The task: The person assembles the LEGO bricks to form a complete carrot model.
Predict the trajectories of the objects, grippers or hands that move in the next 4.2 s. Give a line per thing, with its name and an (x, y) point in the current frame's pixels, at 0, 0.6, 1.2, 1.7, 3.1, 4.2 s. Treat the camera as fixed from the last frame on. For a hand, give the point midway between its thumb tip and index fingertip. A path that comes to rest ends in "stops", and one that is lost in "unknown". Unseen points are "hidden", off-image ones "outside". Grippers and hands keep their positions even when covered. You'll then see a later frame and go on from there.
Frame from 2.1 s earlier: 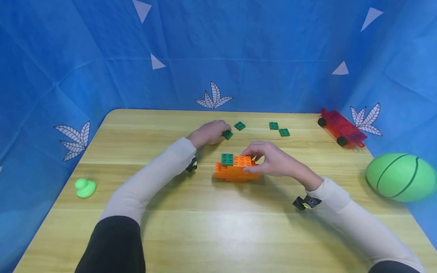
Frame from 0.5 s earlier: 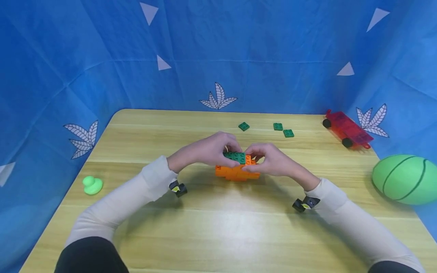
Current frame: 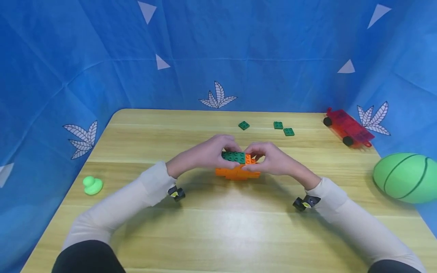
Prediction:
small green LEGO plate: (289, 132) (289, 132) (287, 134) (269, 140) (248, 159) (248, 159)
right hand: (245, 165) (288, 130) (285, 134) (268, 141) (249, 161) (249, 162)

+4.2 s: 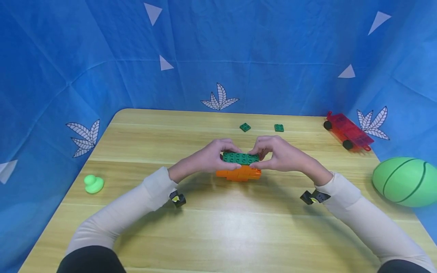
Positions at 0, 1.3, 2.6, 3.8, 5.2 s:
small green LEGO plate: (279, 127) (279, 127) (280, 132) (277, 132) (251, 141)
right hand: (251, 163) (281, 131) (278, 132) (275, 133) (249, 142)

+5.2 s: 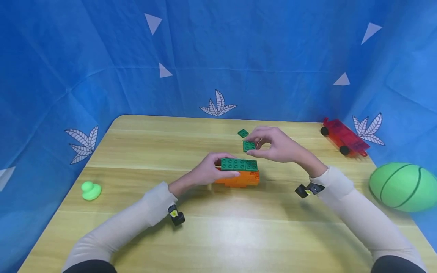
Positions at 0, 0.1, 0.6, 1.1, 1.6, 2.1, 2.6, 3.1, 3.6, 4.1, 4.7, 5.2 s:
small green LEGO plate: (249, 146) (243, 150) (224, 159) (221, 160) (222, 161) (220, 164) (222, 162) (223, 162) (223, 162) (223, 162) (221, 161) (220, 160)
right hand: (247, 147) (241, 152) (222, 163) (221, 163) (224, 161) (224, 164) (228, 165) (229, 165) (229, 164) (231, 165) (249, 131) (245, 135)

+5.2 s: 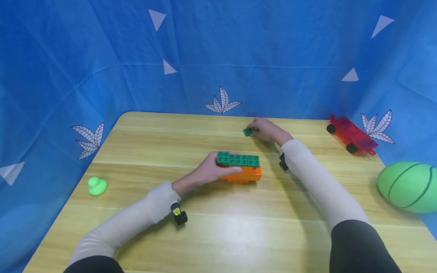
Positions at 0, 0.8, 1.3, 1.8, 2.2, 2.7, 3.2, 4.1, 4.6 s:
small green LEGO plate: (248, 131) (259, 139) (259, 140) (262, 147) (260, 156) (257, 159) stops
left hand: (243, 163) (247, 165) (247, 166) (247, 166) (247, 166) (246, 166) (247, 166) (246, 166) (236, 158)
right hand: (250, 133) (258, 140) (259, 141) (261, 149) (260, 158) (257, 161) stops

